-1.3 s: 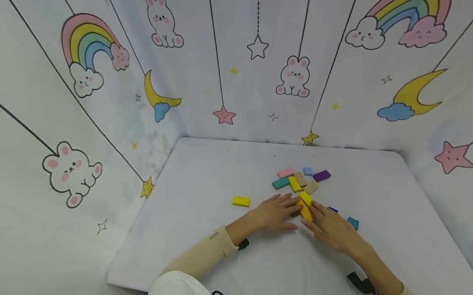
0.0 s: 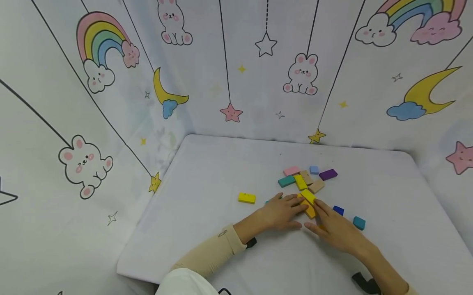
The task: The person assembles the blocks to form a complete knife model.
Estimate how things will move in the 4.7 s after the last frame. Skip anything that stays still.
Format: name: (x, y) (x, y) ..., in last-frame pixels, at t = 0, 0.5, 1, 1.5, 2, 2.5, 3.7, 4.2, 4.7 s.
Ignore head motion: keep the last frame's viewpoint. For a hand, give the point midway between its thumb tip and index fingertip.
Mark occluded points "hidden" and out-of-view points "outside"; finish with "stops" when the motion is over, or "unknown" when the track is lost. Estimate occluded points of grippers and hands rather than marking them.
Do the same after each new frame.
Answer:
long orange block: (307, 208) (299, 202) (283, 194) (269, 190) (260, 186) (251, 182) (247, 176) (247, 173) hidden
long yellow block: (310, 199) (305, 197) (300, 196) (295, 193) (287, 193) (281, 192) (273, 184) (270, 179) (267, 175)
teal green block: (286, 181) (286, 181) (286, 181) (286, 181) (286, 181) (286, 181) (286, 181) (285, 174) (282, 170)
right hand: (312, 213) (306, 212) (299, 210) (295, 207) (290, 206) (284, 204) (275, 194) (271, 190) (268, 184)

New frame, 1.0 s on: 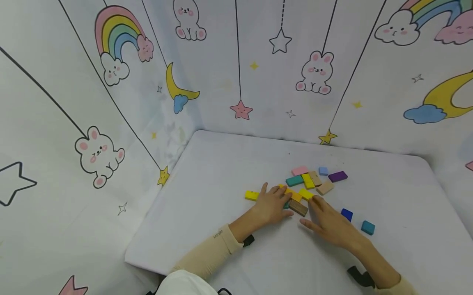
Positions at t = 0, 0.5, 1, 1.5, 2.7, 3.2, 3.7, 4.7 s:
long orange block: (291, 194) (278, 189) (269, 185) (260, 181) (256, 174) (256, 172) hidden hidden
long yellow block: (310, 197) (304, 194) (296, 194) (290, 192) (282, 184) (278, 179) (276, 174) (276, 169)
teal green block: (294, 180) (294, 180) (294, 180) (294, 180) (294, 180) (294, 174) (292, 170) (292, 166)
left hand: (294, 204) (282, 199) (274, 195) (265, 189) (261, 183) (260, 180) unknown
right hand: (307, 211) (304, 207) (298, 206) (292, 204) (284, 194) (279, 190) (276, 184) (275, 178)

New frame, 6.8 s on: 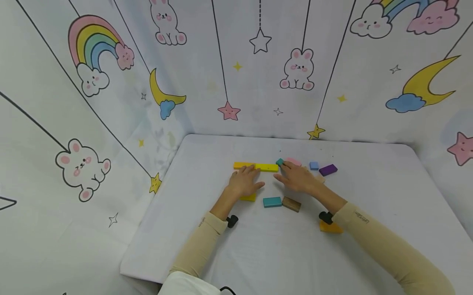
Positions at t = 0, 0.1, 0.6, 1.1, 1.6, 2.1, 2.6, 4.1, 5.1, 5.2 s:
right hand: (280, 170) (280, 170) (283, 172) (285, 177) (285, 178) (286, 179) (287, 179) (285, 178) (291, 167) (291, 167)

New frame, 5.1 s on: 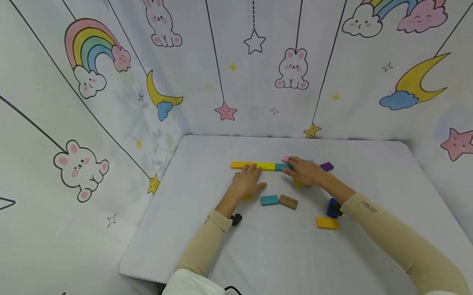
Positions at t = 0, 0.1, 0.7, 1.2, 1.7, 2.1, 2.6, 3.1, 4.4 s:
pink block: (289, 160) (289, 160) (290, 161) (294, 162) (296, 164) (297, 165) stops
right hand: (287, 165) (287, 166) (289, 167) (292, 169) (295, 173) (297, 174) (301, 174) (300, 174) (307, 179)

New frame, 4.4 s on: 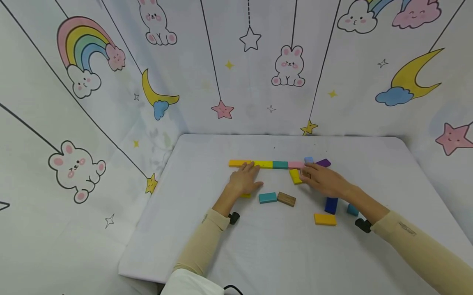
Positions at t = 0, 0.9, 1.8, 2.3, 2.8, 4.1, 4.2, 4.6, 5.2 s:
right hand: (304, 176) (309, 183) (318, 183) (320, 183) (319, 184) (312, 178) stops

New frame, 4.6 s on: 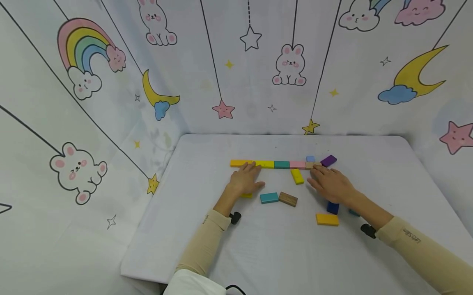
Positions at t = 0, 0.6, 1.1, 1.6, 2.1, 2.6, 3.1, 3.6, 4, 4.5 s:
short yellow block: (297, 176) (297, 176) (297, 176) (297, 177) (298, 179) (296, 181) (291, 181) (287, 181) (283, 180) (279, 179)
right hand: (312, 176) (312, 176) (307, 179) (305, 181) (306, 186) (302, 189) (294, 192) (291, 191) (286, 190) (281, 188)

